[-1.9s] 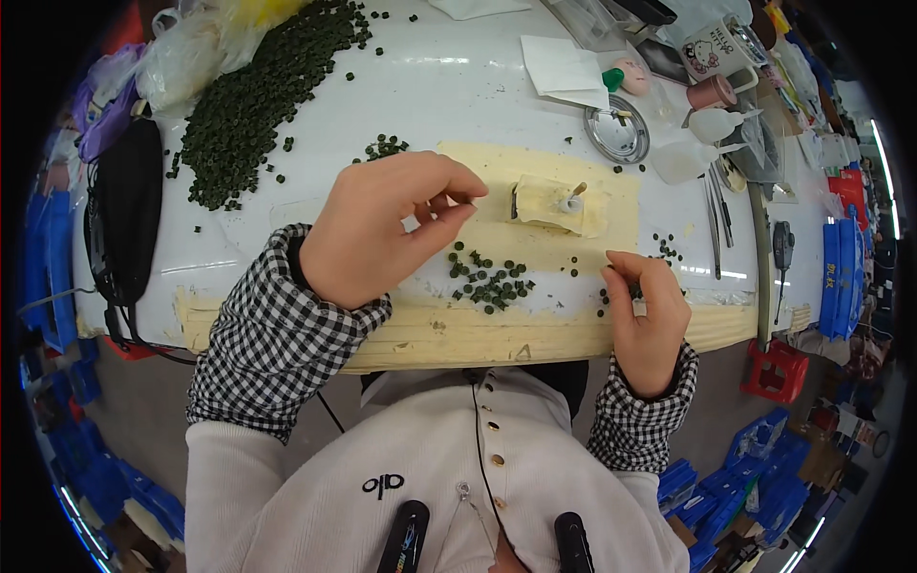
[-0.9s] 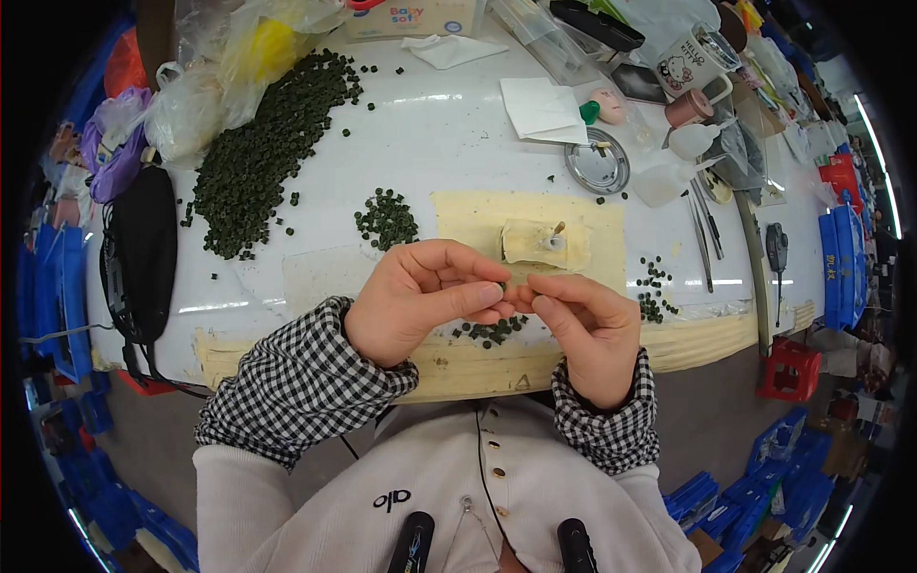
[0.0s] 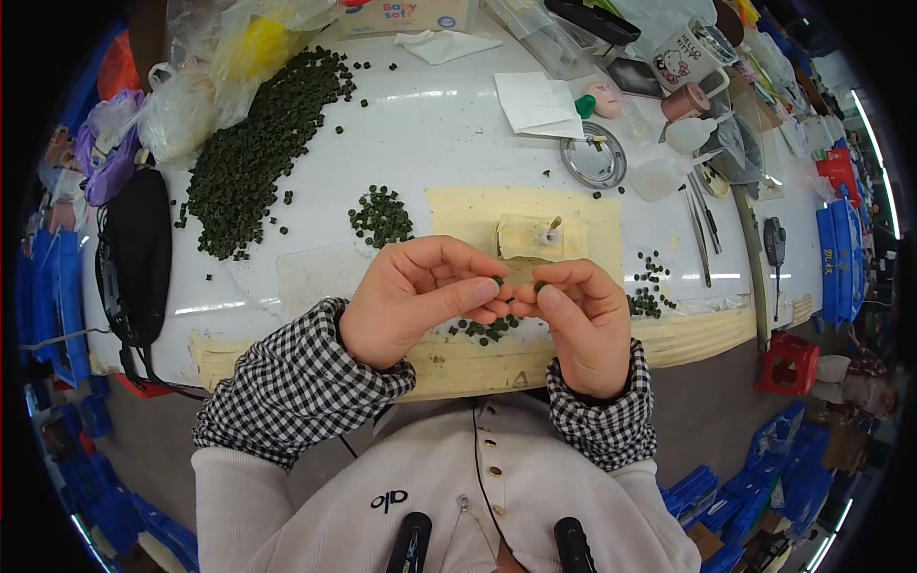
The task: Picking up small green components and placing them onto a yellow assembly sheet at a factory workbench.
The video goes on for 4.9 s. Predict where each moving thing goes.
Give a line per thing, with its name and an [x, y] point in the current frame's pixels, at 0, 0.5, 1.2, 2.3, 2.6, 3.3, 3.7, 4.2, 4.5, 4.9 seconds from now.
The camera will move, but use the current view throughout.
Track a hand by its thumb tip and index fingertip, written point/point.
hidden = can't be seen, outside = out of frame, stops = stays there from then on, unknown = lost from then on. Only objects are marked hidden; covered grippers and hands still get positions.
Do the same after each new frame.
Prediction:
small dark green component: [499, 281] [507, 301] [507, 298] [502, 280] [499, 275] [498, 275] [500, 273] [502, 279] [507, 286] [505, 289]
small dark green cap: [540, 286] [534, 283] [522, 301] hidden hidden hidden hidden hidden hidden hidden
left hand: [482, 287]/[499, 270] [488, 310]/[507, 289] [488, 303]/[506, 291] [481, 287]/[493, 276] [476, 284]/[489, 263] [480, 289]/[494, 268] [480, 285]/[493, 262] [485, 288]/[497, 270] [486, 297]/[497, 272] [485, 294]/[494, 284]
right hand: [543, 297]/[533, 273] [535, 299]/[538, 270] [525, 309]/[528, 287] [516, 312]/[511, 277] [514, 314]/[504, 274] [513, 315]/[501, 279] [516, 313]/[503, 276] [516, 301]/[516, 268] [513, 298]/[517, 275] [516, 298]/[517, 278]

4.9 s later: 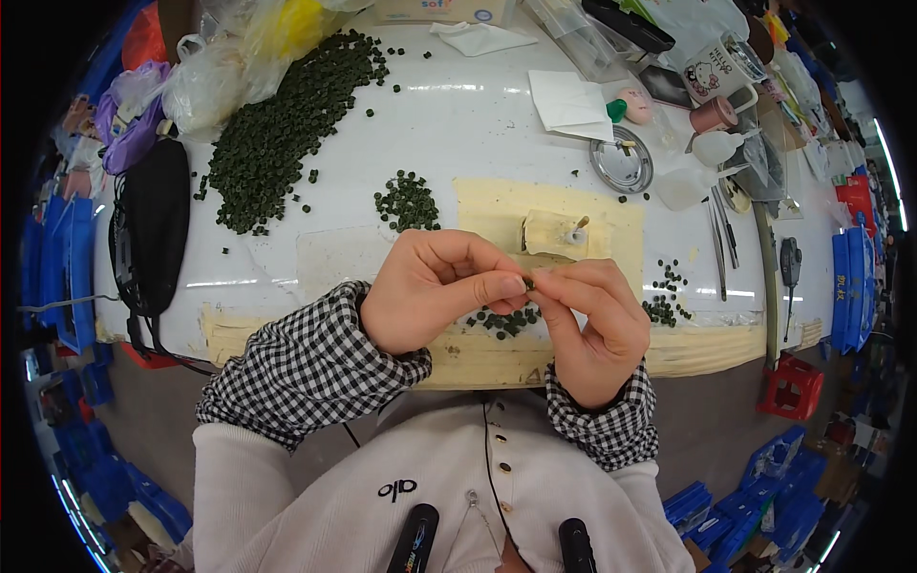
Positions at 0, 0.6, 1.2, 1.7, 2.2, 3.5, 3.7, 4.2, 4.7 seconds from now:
thin glue needle with tan handle: [580, 223] [580, 223] [580, 223] [580, 223] [580, 223] [586, 273] [585, 273] [591, 229] [586, 228]
left hand: [507, 287]/[516, 277] [502, 295]/[513, 282] [495, 276]/[512, 258] [499, 281]/[514, 264] stops
right hand: [537, 294]/[541, 273] [535, 299]/[536, 272] [531, 300]/[527, 268] [535, 304]/[528, 272] [601, 235]/[610, 209] [614, 268]/[608, 256] [612, 269]/[607, 255] [604, 222]/[614, 223] [559, 278]/[568, 256]

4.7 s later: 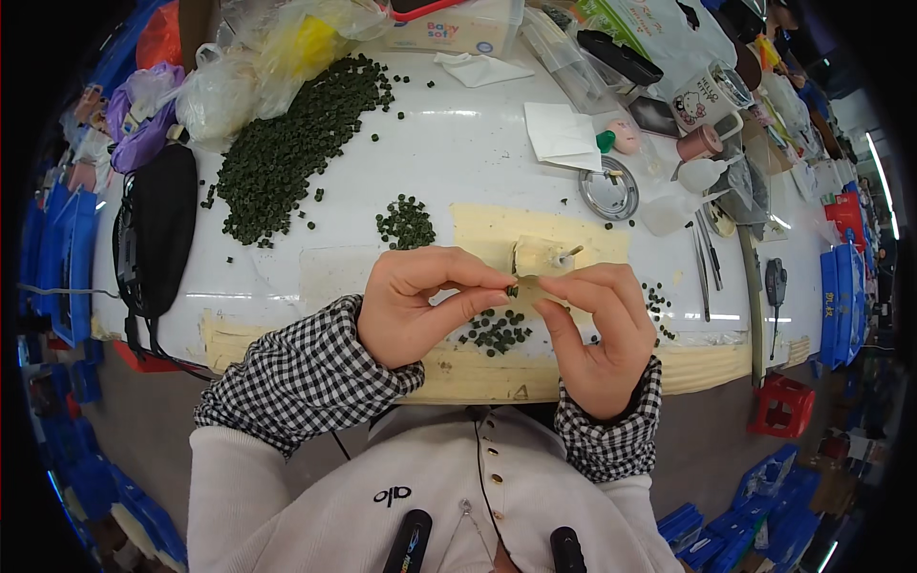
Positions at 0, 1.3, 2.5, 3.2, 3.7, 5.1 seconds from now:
thin glue needle with tan handle: [573, 252] [573, 252] [579, 289] [547, 287] [595, 252] [572, 249]
right hand: [547, 298]/[555, 278] [529, 310]/[529, 290] [598, 281]/[597, 274] [550, 279]/[553, 272] [615, 243]/[620, 245] [528, 316]/[519, 279]

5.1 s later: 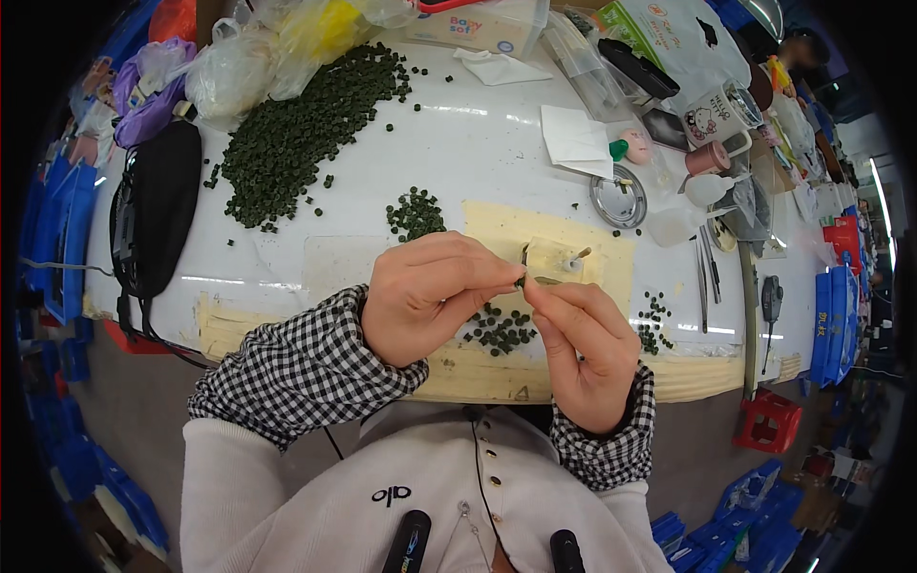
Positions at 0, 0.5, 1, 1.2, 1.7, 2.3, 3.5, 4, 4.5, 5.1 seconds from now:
small dark green component: [519, 282] [516, 294] [475, 293] [475, 293] [475, 293] hidden hidden hidden hidden hidden
left hand: [490, 286]/[516, 271] [492, 299]/[508, 285] [451, 217]/[462, 201] [410, 175]/[412, 161] [447, 261]/[456, 247] [499, 301]/[507, 293] [499, 309]/[514, 285] [488, 296]/[505, 284] [489, 293]/[501, 271] [485, 291]/[504, 280]
right hand: [537, 318]/[532, 281] [584, 304]/[585, 275] [582, 336]/[588, 324] [577, 338]/[584, 330] [576, 335]/[584, 327] [557, 331]/[559, 315] [525, 311]/[533, 295] [521, 318]/[520, 289] stops

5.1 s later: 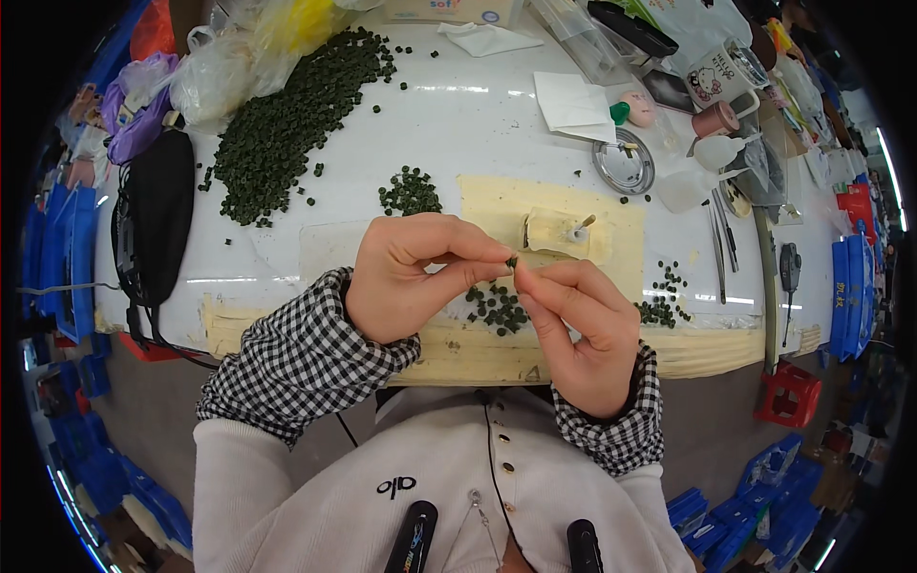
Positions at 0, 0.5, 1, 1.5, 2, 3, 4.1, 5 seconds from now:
thin glue needle with tan handle: [587, 222] [587, 222] [588, 222] [634, 235] [562, 275] [601, 226] [590, 223] [590, 223]
small dark green component: [512, 261] [515, 262] [515, 262] [514, 265] [523, 290] [517, 281] [507, 275] [473, 270]
left hand: [484, 269]/[503, 255] [488, 271]/[502, 255] [488, 273]/[502, 256] [489, 275]/[503, 259] [498, 299]/[510, 281] [494, 290]/[507, 274] [488, 280]/[506, 268] [446, 262]/[462, 250]
right hand: [530, 298]/[520, 264] [534, 294]/[525, 261] [593, 253]/[601, 221] [635, 233]/[644, 227] [576, 264]/[574, 253] [612, 215]/[623, 220] [534, 317]/[529, 276] [615, 321]/[624, 310]

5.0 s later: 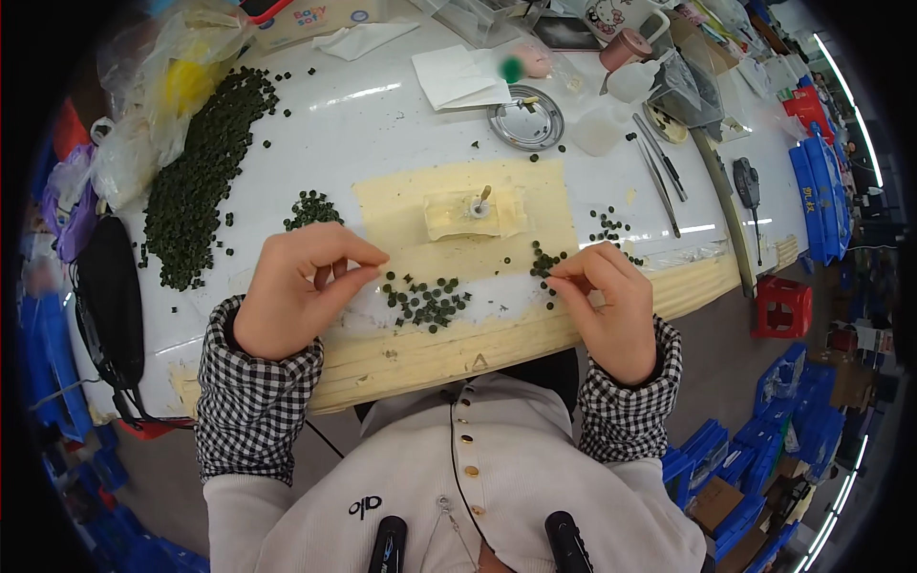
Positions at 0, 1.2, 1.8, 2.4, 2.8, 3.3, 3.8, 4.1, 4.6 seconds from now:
small dark green cap: hidden [494, 300] [471, 292] [454, 291] [454, 286] [456, 283] [447, 288] hidden hidden
left hand: [360, 274]/[372, 259] [374, 245]/[380, 224] [415, 286]/[429, 269] [415, 302]/[427, 280] [414, 296]/[423, 275] [412, 295]/[420, 274] [416, 308]/[426, 285] [416, 308]/[425, 288] [413, 299]/[420, 282]
right hand: [557, 286]/[563, 273] [491, 311]/[488, 293] [477, 307]/[462, 281] [458, 298]/[445, 282] [458, 291]/[448, 277] [460, 287]/[451, 276] [452, 291]/[447, 278] [450, 294]/[448, 278] [449, 300]/[440, 263]

